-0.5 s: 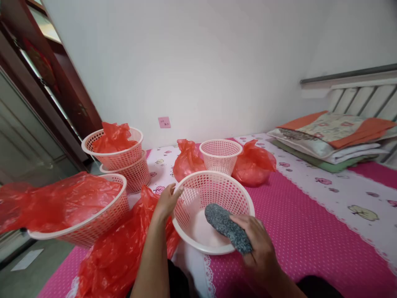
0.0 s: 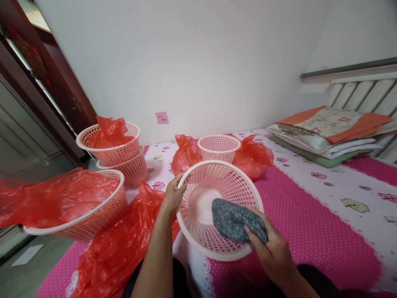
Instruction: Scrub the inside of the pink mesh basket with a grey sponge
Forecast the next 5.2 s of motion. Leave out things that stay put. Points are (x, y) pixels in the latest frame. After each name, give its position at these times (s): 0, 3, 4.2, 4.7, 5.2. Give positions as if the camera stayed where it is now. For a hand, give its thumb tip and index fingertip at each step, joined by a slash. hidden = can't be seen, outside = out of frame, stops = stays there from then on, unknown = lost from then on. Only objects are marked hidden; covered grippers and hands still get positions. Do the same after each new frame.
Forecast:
pink mesh basket: (220, 209) (225, 220) stops
grey sponge: (237, 221) (200, 215) (200, 229) (211, 219) (224, 208)
left hand: (189, 184)/(191, 176) (197, 182)/(201, 178) stops
right hand: (249, 227)/(246, 209) (194, 215)/(193, 213) (195, 221)/(192, 219) unknown

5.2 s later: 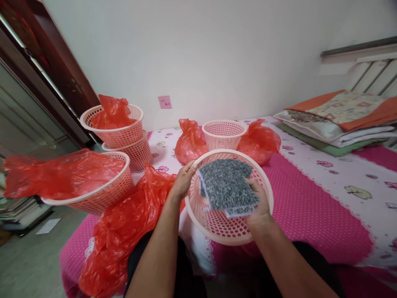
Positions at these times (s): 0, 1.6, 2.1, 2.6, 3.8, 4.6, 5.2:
pink mesh basket: (228, 199) (232, 201) (231, 199) (232, 199) (233, 199) (230, 201) (226, 189)
grey sponge: (228, 187) (208, 199) (209, 203) (213, 214) (214, 196) (254, 189) (252, 185)
left hand: (200, 163)/(204, 161) (206, 168)/(211, 166) (205, 167)/(210, 164) (204, 166)/(208, 163) (204, 167)/(207, 163) (203, 167)/(207, 164) (200, 169)/(200, 162)
right hand: (239, 178)/(237, 177) (202, 201)/(199, 199) (208, 210)/(204, 208) (214, 218)/(213, 219) (229, 187)/(220, 181) (255, 183)/(255, 180) (257, 180)/(257, 178)

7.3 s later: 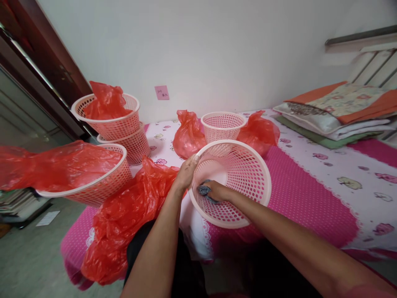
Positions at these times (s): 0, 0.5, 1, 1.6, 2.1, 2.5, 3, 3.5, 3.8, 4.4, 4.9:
grey sponge: (206, 192) (212, 205) (212, 208) (209, 203) (227, 192) (229, 176) (206, 185) (208, 188) (209, 191) (216, 204) (219, 235)
right hand: (208, 193)/(201, 197) (211, 206)/(203, 204) (206, 205)/(201, 199) (208, 194)/(203, 190) (235, 181)/(225, 180) (229, 170)/(228, 167) (205, 192)/(204, 189) (203, 195)/(202, 194) (208, 197)/(206, 198) (221, 212)/(214, 213) (213, 235)/(207, 228)

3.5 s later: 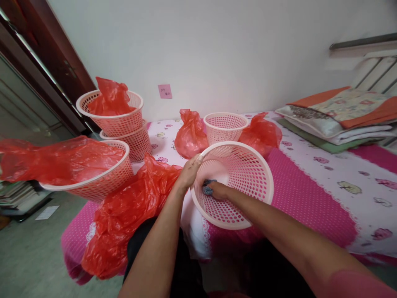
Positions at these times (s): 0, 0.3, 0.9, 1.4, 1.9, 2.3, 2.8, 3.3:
grey sponge: (208, 188) (209, 191) (217, 203) (220, 234) (226, 261) (261, 189) (260, 186) (257, 188)
left hand: (204, 155)/(209, 155) (203, 155)/(209, 155) (204, 156)/(209, 156) (206, 158)/(211, 158) (205, 156)/(209, 154) (209, 161)/(210, 156) (211, 165)/(208, 153) (203, 160)/(205, 152)
right hand: (203, 194)/(203, 193) (209, 196)/(206, 197) (222, 212)/(214, 212) (214, 233)/(208, 227) (235, 254)/(221, 245) (268, 184)/(266, 182) (262, 180)/(263, 176) (258, 181)/(258, 178)

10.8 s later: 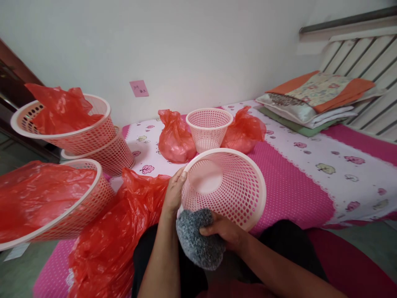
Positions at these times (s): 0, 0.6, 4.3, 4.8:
grey sponge: (200, 238) (238, 191) (203, 193) hidden
right hand: (199, 239)/(196, 234) (235, 188)/(233, 182) (208, 202)/(200, 204) unknown

